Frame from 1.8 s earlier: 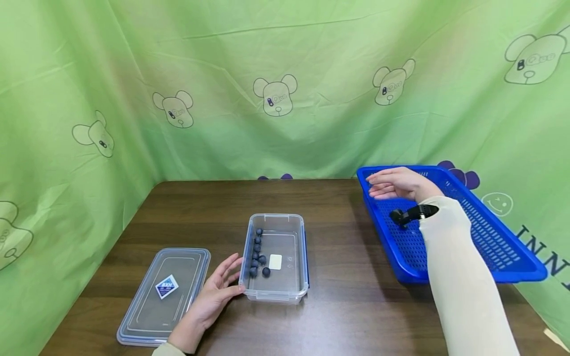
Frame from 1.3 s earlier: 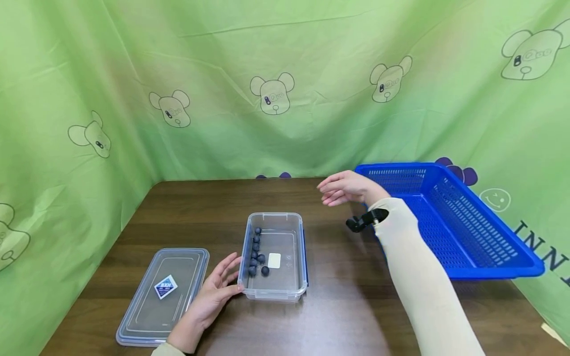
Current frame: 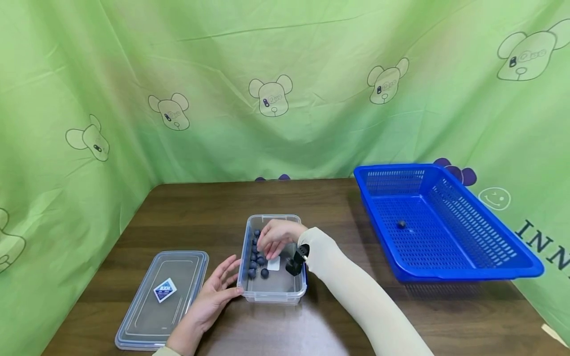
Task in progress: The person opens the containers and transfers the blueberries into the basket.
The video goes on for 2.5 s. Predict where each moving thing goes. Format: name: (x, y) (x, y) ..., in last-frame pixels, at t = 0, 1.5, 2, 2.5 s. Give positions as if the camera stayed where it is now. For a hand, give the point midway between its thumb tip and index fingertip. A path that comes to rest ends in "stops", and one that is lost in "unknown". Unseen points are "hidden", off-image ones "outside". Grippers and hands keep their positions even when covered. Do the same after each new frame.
dark blueberry: (261, 261) (260, 245) (263, 219) (275, 210)
right hand: (274, 250) (274, 244) (277, 218) (290, 208)

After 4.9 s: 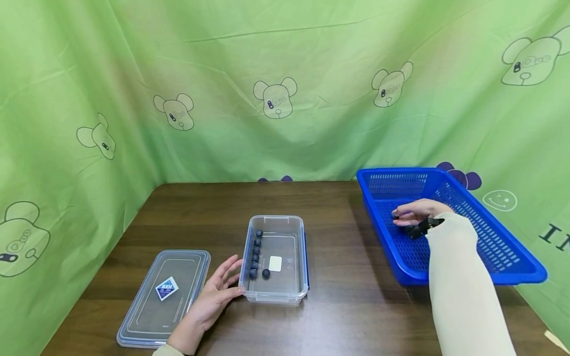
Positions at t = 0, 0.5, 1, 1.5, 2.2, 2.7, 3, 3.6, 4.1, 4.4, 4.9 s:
dark blueberry: (395, 217) (393, 228) stops
dark blueberry: (266, 273) (266, 273) (266, 273) (266, 273) (266, 273) (266, 273) (266, 273) (266, 273) (266, 273) (268, 274) (268, 260)
right hand: (409, 213) (408, 227) (406, 206) (392, 185) (331, 199) (294, 228) (280, 247) (277, 265) (277, 271) (280, 274) (280, 260)

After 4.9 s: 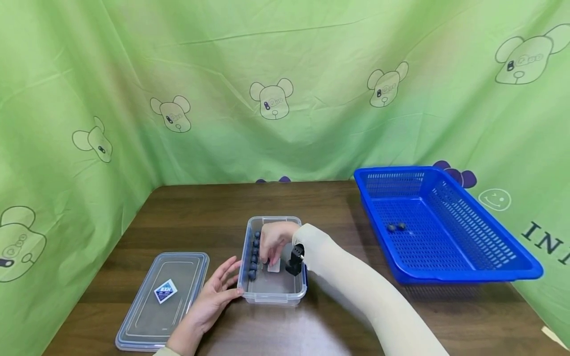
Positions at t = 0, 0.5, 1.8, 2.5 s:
dark blueberry: (266, 261) (264, 229) (335, 184) (392, 186)
right hand: (279, 261) (277, 228) (350, 181) (409, 182)

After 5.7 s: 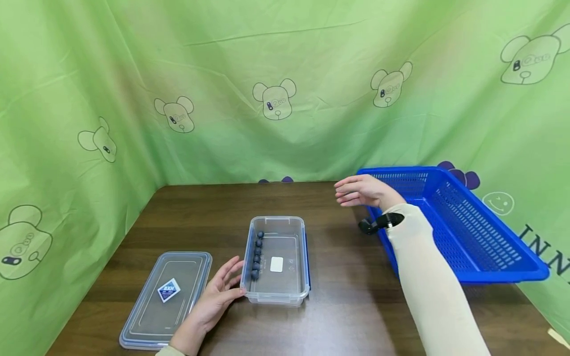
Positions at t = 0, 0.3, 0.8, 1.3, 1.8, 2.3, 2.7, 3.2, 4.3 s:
dark blueberry: (259, 243) (259, 243) (259, 243) (259, 243) (259, 244) (260, 244) (261, 234) (264, 220) (352, 185)
right hand: (352, 188) (323, 203) (287, 227) (277, 242) (272, 246) (272, 246) (275, 233) (277, 220) (367, 184)

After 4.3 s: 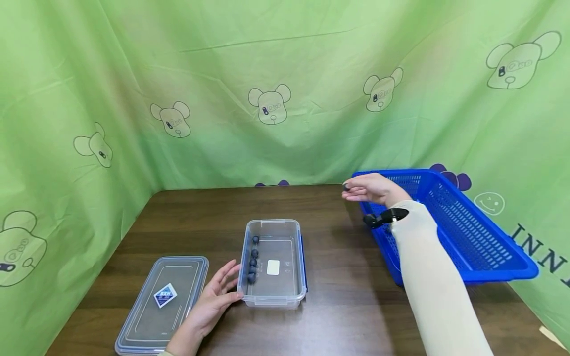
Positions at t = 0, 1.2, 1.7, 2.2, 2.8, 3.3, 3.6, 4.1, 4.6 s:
dark blueberry: (346, 187) (408, 207) (412, 228) stops
right hand: (362, 186) (425, 205) (426, 225) (426, 227) (418, 196) (404, 188) (388, 187) (349, 191) (316, 205)

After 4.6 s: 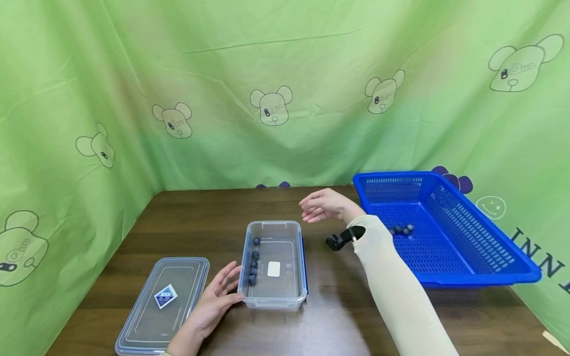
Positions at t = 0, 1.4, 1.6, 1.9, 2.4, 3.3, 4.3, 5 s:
dark blueberry: (256, 241) (256, 241) (256, 245) (255, 249) (257, 248) (258, 222) (298, 194) (369, 183)
right hand: (317, 207) (271, 243) (271, 245) (269, 250) (269, 249) (270, 222) (311, 194) (384, 182)

